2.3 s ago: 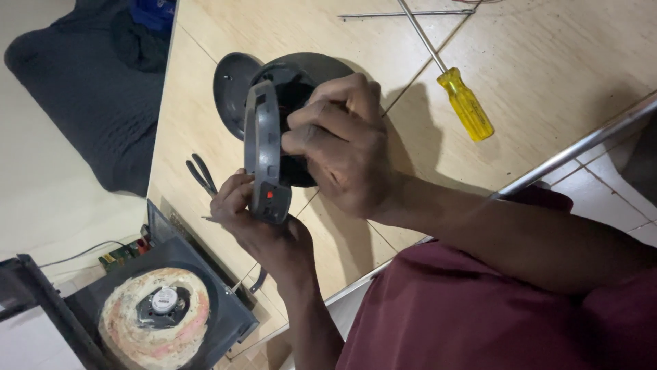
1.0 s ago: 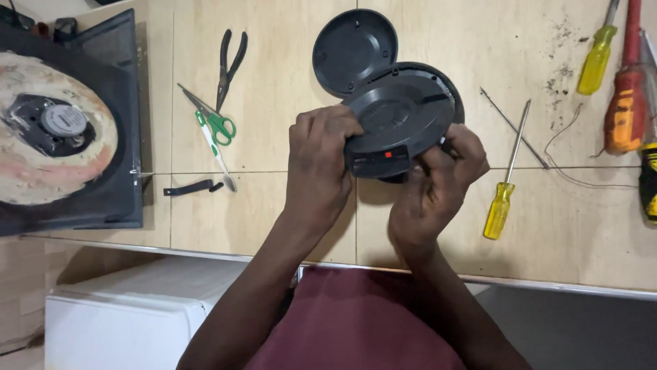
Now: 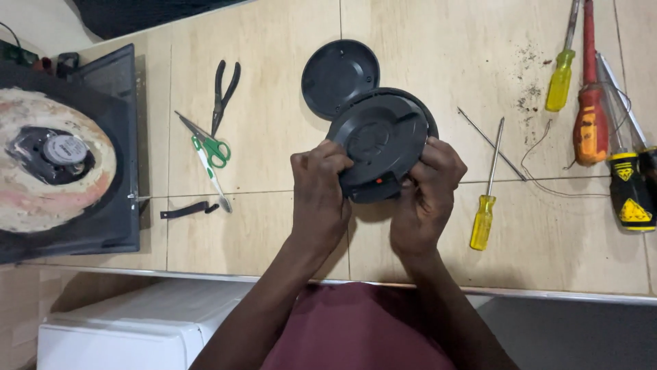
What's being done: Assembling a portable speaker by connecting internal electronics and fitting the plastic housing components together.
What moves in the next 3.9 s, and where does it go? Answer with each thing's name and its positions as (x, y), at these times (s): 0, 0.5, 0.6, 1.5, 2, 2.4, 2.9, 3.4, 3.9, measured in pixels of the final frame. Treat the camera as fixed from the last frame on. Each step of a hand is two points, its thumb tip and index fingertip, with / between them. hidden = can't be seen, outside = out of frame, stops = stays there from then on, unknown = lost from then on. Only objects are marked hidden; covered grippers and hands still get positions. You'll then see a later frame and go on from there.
black round speaker body: (395, 118) (395, 118) (395, 118) (395, 118) (383, 164) (378, 173) (403, 175) (407, 176) (400, 172)
black speaker base with red switch: (378, 144) (376, 149) (370, 151) (401, 153) (377, 162) (382, 175) (396, 175) stops
left hand: (335, 175)/(354, 170) (338, 189)/(344, 168) (350, 214)/(307, 141) (343, 203)/(303, 147) (371, 223)/(324, 129) (359, 234)/(332, 135) (400, 236)/(349, 149) (406, 244)/(358, 148) (393, 239)/(355, 143)
right hand: (405, 177)/(395, 167) (398, 165)/(425, 120) (408, 162)/(418, 129) (400, 210)/(435, 109) (388, 225)/(387, 123) (430, 219)/(369, 137) (387, 226)/(402, 129) (393, 235)/(383, 142) (381, 216)/(395, 131)

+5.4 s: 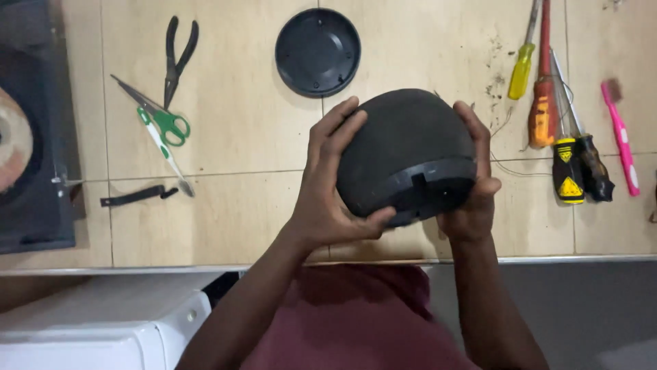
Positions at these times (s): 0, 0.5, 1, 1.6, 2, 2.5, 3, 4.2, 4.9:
black round speaker body: (403, 144) (388, 149) (393, 160) (366, 137) (384, 151) (377, 165) (370, 179) (356, 129) (346, 114)
black speaker base with red switch: (423, 192) (378, 201) (384, 212) (353, 191) (357, 200) (357, 214) (366, 222) (345, 173) (305, 155)
left hand: (396, 209)/(364, 115) (356, 204)/(319, 113) (365, 225)/(318, 120) (321, 196)/(301, 134) (307, 237)/(287, 104) (326, 227)/(292, 119) (331, 184)/(315, 137) (304, 178)/(280, 115) (245, 153)/(290, 111)
right hand: (496, 189)/(457, 108) (410, 239)/(455, 111) (401, 249)/(456, 117) (387, 257)/(477, 115) (372, 228)/(474, 116) (406, 271)/(450, 115) (397, 168)/(384, 130) (355, 204)/(416, 99) (334, 201)/(439, 116)

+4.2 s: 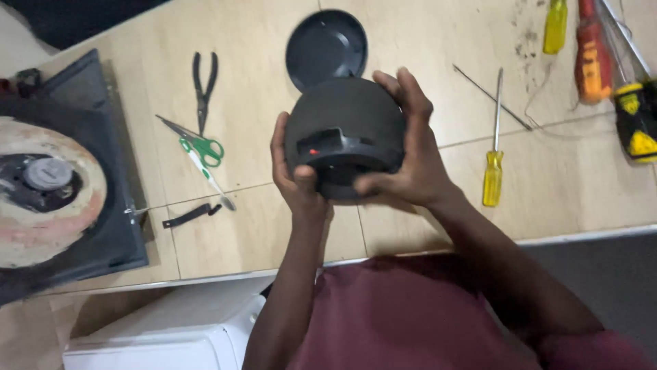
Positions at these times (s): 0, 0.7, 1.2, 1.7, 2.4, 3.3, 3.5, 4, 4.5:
black round speaker body: (345, 118) (333, 106) (353, 165) (374, 123) (365, 98) (368, 158) (381, 175) (385, 150) (379, 123)
black speaker base with red switch: (347, 164) (305, 153) (349, 213) (384, 166) (370, 141) (360, 116) (375, 115) (380, 88) (366, 68)
left hand: (303, 175)/(283, 117) (250, 159)/(293, 112) (334, 180)/(329, 106) (322, 100)/(342, 82) (343, 145)/(315, 71) (329, 134)/(312, 132) (326, 153)/(326, 139) (380, 179)/(344, 106) (366, 164)/(324, 81)
right hand: (360, 194)/(406, 75) (336, 194)/(431, 89) (372, 225)/(399, 126) (421, 185)/(401, 58) (422, 40)/(389, 59) (402, 139)/(411, 72) (429, 118)/(432, 68) (419, 94)/(417, 48) (401, 124)/(424, 41)

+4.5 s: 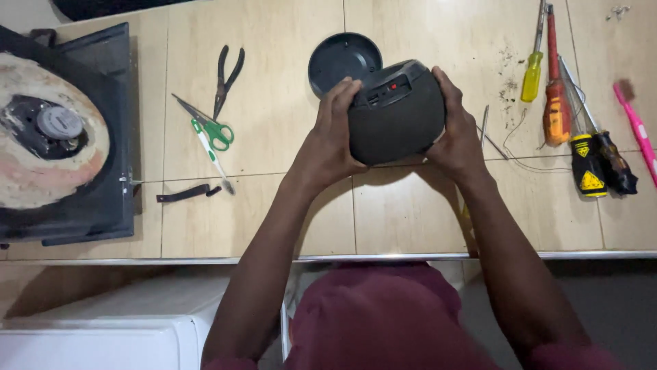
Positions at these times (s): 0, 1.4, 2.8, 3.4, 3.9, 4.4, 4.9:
black round speaker body: (398, 123) (393, 154) (410, 135) stops
black dish-shaped speaker lid: (344, 62) (344, 62) (320, 81) (411, 194) (290, 140) (321, 95) (320, 95)
left hand: (374, 164)/(358, 84) (365, 105)/(367, 109) (323, 76)/(344, 36) (373, 174)/(419, 171) (281, 188)/(274, 162) (343, 122)/(344, 83) (338, 128)/(347, 82)
right hand: (409, 134)/(439, 69) (412, 137)/(411, 126) (476, 139)/(484, 121) (472, 186)/(470, 161) (447, 145)/(452, 126) (459, 156)/(495, 121) (466, 183)/(496, 146)

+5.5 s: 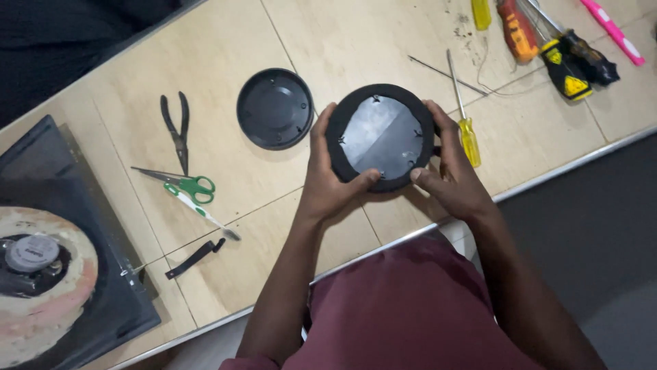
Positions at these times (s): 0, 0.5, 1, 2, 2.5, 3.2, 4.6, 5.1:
black round speaker body: (380, 138) (379, 139) (375, 134) (399, 132) (394, 127) (382, 104) (410, 146) (410, 146)
yellow-handled screwdriver: (480, 13) (480, 13) (480, 13) (480, 13) (480, 13) (480, 13) hidden outside
left hand: (382, 179)/(329, 103) (377, 179)/(332, 104) (386, 173)/(339, 100) (399, 192)/(369, 94) (375, 170)/(357, 100) (353, 122)/(339, 82) unknown
right hand: (409, 174)/(429, 102) (413, 179)/(435, 104) (394, 169)/(417, 99) (403, 166)/(439, 94) (431, 167)/(451, 78) (441, 135)/(440, 60) outside outside

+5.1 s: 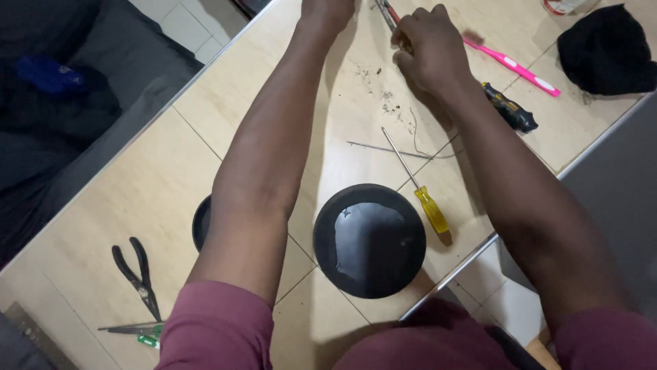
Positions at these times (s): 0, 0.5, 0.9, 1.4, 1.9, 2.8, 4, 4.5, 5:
yellow-handled screwdriver: (394, 29) (409, 72) (407, 73) (419, 75) (422, 102) stops
right hand: (400, 57)/(396, 41) (416, 80)/(400, 57) (414, 78)/(397, 56) (421, 82)/(407, 56) (406, 13)/(395, 4) (393, 3)/(388, 4) (401, 11)/(400, 9) (366, 40)/(366, 37) (397, 17)/(390, 5)

